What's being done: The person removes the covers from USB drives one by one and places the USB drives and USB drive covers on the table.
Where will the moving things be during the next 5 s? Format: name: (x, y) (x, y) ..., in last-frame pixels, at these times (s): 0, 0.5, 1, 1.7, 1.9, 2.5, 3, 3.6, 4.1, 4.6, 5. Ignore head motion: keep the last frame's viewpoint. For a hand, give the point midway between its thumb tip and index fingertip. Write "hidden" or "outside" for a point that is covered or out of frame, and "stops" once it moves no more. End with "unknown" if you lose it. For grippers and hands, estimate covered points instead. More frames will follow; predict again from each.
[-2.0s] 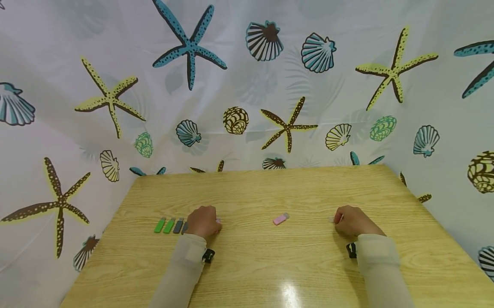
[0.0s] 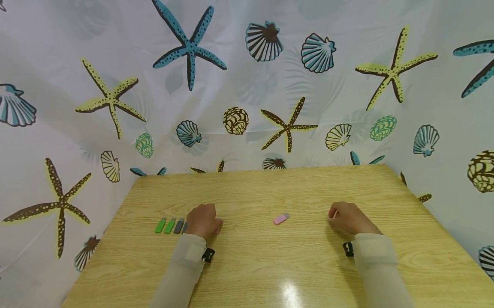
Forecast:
pink USB drive: (280, 220) (280, 220) (280, 220) (280, 220) (280, 220) (280, 220) (280, 221) (278, 221) (278, 222) (274, 224) (267, 226)
clear USB drive cover: (286, 216) (286, 216) (286, 216) (286, 216) (286, 216) (286, 216) (286, 217) (286, 221) (283, 223) (279, 225) (276, 227)
left hand: (219, 220) (223, 216) (227, 215) (235, 218) (240, 220) (246, 224) (245, 224) (245, 224) (246, 225) (248, 225) (250, 226)
right hand: (327, 216) (322, 213) (307, 215) (292, 216) (291, 215) (288, 215) (285, 215) (283, 219) (284, 223) (281, 223) (276, 225)

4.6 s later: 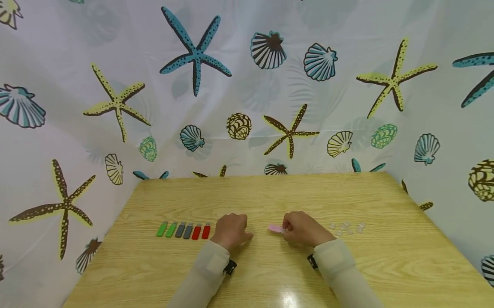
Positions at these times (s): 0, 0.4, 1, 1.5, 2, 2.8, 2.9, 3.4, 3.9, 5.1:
pink USB drive: (276, 228) (269, 231) (270, 230) (267, 234) (268, 235) (269, 234) (269, 234) (268, 237) (268, 239) (265, 235)
left hand: (250, 229) (252, 230) (265, 228) (271, 232) (270, 235) (271, 234) (271, 234) (274, 237) (274, 238) (269, 235)
right hand: (283, 228) (278, 229) (280, 230) (278, 233) (279, 233) (275, 234) (275, 234) (273, 237) (273, 241) (274, 235)

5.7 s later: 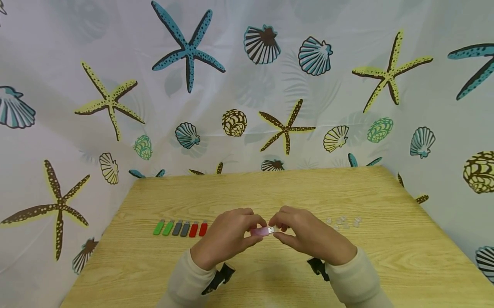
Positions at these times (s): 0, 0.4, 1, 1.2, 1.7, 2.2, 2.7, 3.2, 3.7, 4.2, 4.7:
pink USB drive: (261, 232) (261, 230) (246, 218) (241, 217) (233, 213) (230, 214) (229, 216) (229, 219) (227, 221) stops
clear USB drive cover: (272, 229) (276, 227) (290, 216) (293, 214) (307, 206) (323, 201) (332, 203) (335, 209) (333, 211) stops
left hand: (265, 231) (263, 229) (250, 218) (246, 216) (237, 212) (233, 212) (230, 216) (227, 219) (228, 220) stops
right hand: (272, 229) (275, 225) (285, 216) (288, 213) (302, 205) (318, 200) (327, 201) (330, 206) (329, 207) stops

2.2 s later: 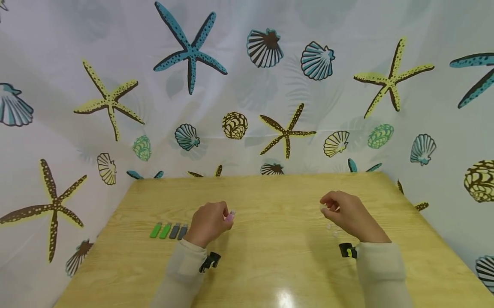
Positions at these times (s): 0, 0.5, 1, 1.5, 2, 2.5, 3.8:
clear USB drive cover: (323, 206) (333, 208) (335, 214) (333, 216) (332, 217) (332, 218) hidden
left hand: (232, 215) (229, 219) (226, 222) (226, 223) stops
right hand: (319, 205) (328, 206) (330, 211) (329, 213) stops

